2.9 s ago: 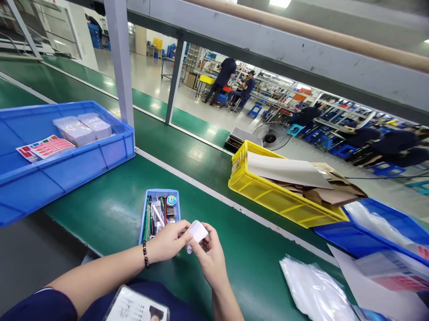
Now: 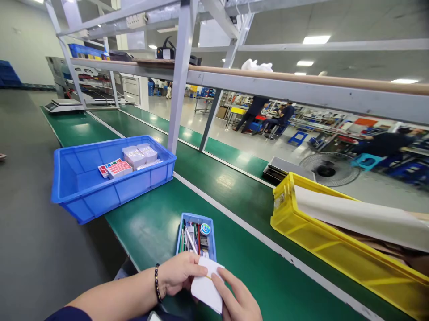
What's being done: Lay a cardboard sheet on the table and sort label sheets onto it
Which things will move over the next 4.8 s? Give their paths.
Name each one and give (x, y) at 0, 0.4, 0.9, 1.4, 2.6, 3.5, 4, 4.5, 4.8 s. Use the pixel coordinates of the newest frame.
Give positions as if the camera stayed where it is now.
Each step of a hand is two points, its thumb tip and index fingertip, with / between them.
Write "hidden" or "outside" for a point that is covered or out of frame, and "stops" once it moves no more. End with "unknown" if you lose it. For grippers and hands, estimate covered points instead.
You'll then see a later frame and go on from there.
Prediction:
small stack of white paper: (208, 283) (214, 278) (217, 279) (214, 280) (200, 231) (194, 228) (195, 228) (193, 227) (193, 225)
left hand: (210, 268)/(215, 277) (218, 278)/(216, 273) (218, 285)/(218, 278) (211, 283)/(210, 280) (196, 231)/(194, 234) (192, 237)/(190, 232) (192, 235)/(191, 230) (183, 232)/(190, 235) (190, 248)/(194, 251)

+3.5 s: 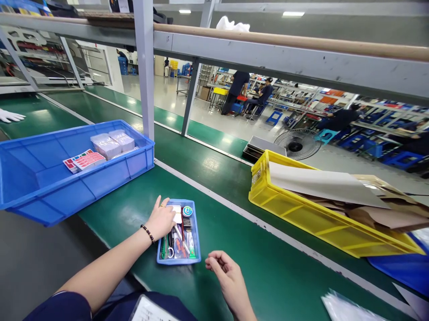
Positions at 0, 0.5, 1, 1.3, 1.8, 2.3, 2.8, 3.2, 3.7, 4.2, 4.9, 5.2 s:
left hand: (176, 222)/(174, 218) (175, 220)/(174, 217) (166, 220)/(173, 221) (173, 233)/(177, 236) (170, 233)/(177, 237) (172, 224)/(175, 227) (177, 235)/(179, 235) (180, 236)/(183, 230) (169, 219)/(173, 216) (168, 225)/(174, 225) (181, 250)/(181, 242) (176, 237)/(181, 236)

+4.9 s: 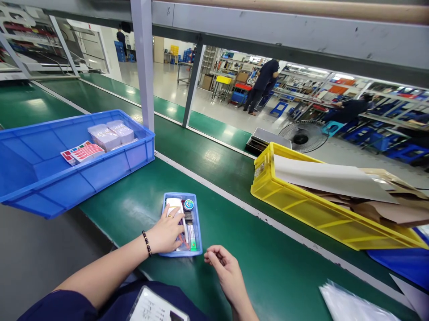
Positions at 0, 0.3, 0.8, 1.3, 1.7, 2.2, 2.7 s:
left hand: (182, 242)/(182, 235) (177, 230)/(182, 229) (179, 232)/(184, 230) (174, 226)/(182, 220) (162, 229)/(162, 210) (165, 256)/(166, 229) (164, 245)/(161, 246)
right hand: (208, 251)/(206, 254) (208, 250)/(206, 254) (208, 251)/(206, 254) (208, 250)/(206, 254) (204, 247)/(203, 248) (198, 247)/(199, 249) (191, 253)/(196, 252)

